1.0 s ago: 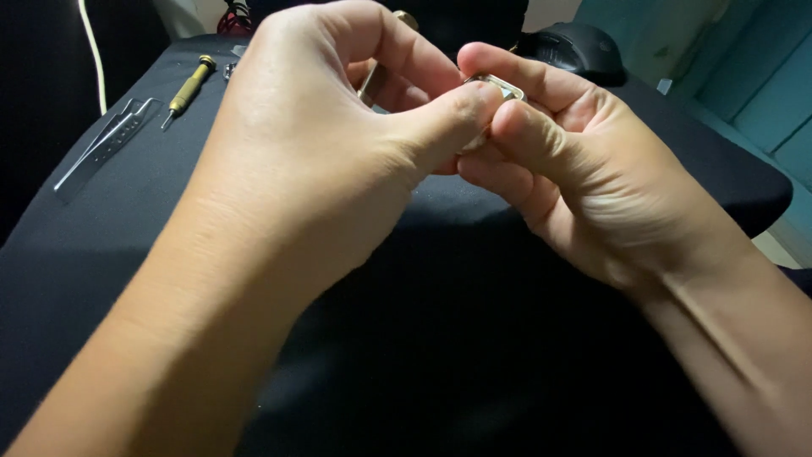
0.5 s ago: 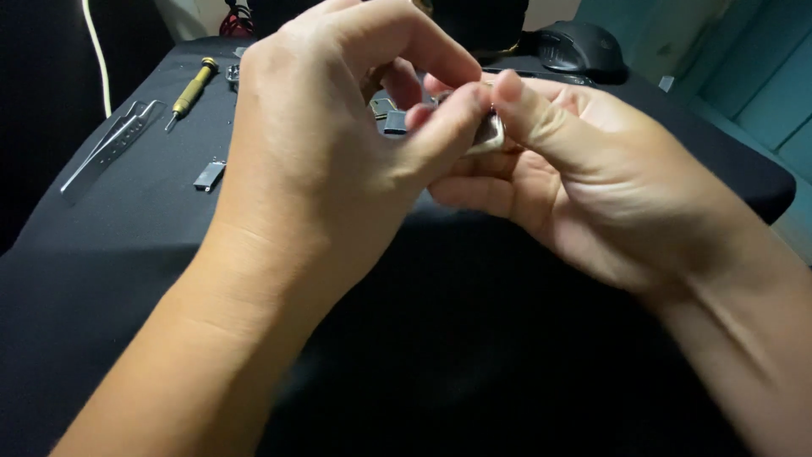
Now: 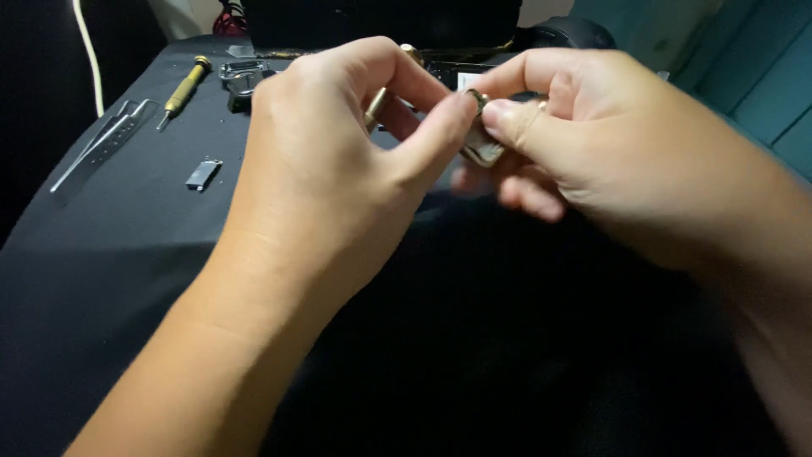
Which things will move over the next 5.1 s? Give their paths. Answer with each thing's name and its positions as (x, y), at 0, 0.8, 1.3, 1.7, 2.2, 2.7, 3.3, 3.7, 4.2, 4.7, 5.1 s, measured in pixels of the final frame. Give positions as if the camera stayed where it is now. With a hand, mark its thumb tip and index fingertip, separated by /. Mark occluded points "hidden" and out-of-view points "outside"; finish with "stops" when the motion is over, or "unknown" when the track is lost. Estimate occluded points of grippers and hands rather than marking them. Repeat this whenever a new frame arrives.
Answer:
gold smartwatch case: (482, 135) (478, 185) (473, 185) (472, 184) (472, 184) (473, 184) (473, 186) (470, 188) (458, 187) (429, 174) (428, 173)
bronze precision screwdriver with red collar: (383, 96) (396, 117) (392, 117) (392, 118) (392, 118) (395, 118) (293, 40) (215, 58) (186, 40) (139, 50) (130, 63)
left hand: (466, 100)/(444, 133) (464, 209)/(445, 188) (463, 216)/(440, 191) (464, 217)/(439, 194) (463, 215)/(440, 191) (465, 214)/(441, 192) (296, 59)/(321, 65) (185, 38)/(227, 25) outside (186, 54)/(205, 86) (170, 63)/(167, 83)
right hand: (480, 113)/(447, 115) (470, 221)/(464, 186) (466, 225)/(467, 191) (469, 223)/(465, 194) (471, 224)/(464, 193) (473, 226)/(481, 206) (469, 214)/(467, 197) (459, 207)/(461, 197) (446, 214)/(446, 199) (423, 192)/(417, 185) (422, 195)/(433, 150)

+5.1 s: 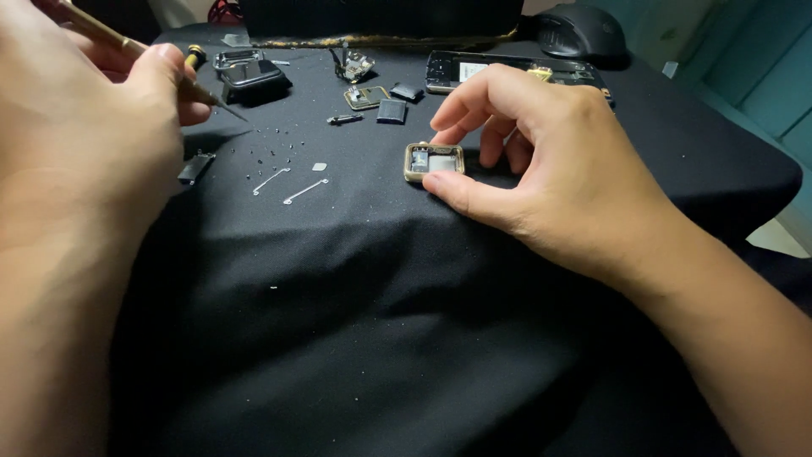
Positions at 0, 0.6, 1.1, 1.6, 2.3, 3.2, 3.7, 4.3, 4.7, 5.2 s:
gold smartwatch case: (434, 163) (432, 164) (432, 164) (432, 164) (432, 164) (439, 190) (439, 191) (439, 189) stops
bronze precision screwdriver with red collar: (124, 46) (167, 29) (314, 64) (315, 66) (316, 64) (349, 56) (355, 61) (370, 62) (380, 57) (389, 59)
left hand: (166, 47)/(163, 68) (228, 16)/(226, 38) (347, 56)/(283, 6) (346, 61)/(286, 6) (347, 58)/(291, 6) (372, 38)/(337, 70) (382, 57)/(336, 41) (399, 66)/(330, 44) (400, 76)/(345, 30) (403, 85)/(347, 4)
right hand: (427, 186)/(439, 139) (422, 142)/(432, 122) (425, 141)/(430, 138) (429, 136)/(432, 132) (432, 136)/(436, 134) (443, 219)/(430, 202) (440, 221)/(432, 202) (435, 216)/(427, 201) (434, 215)/(432, 196) (432, 211)/(434, 196)

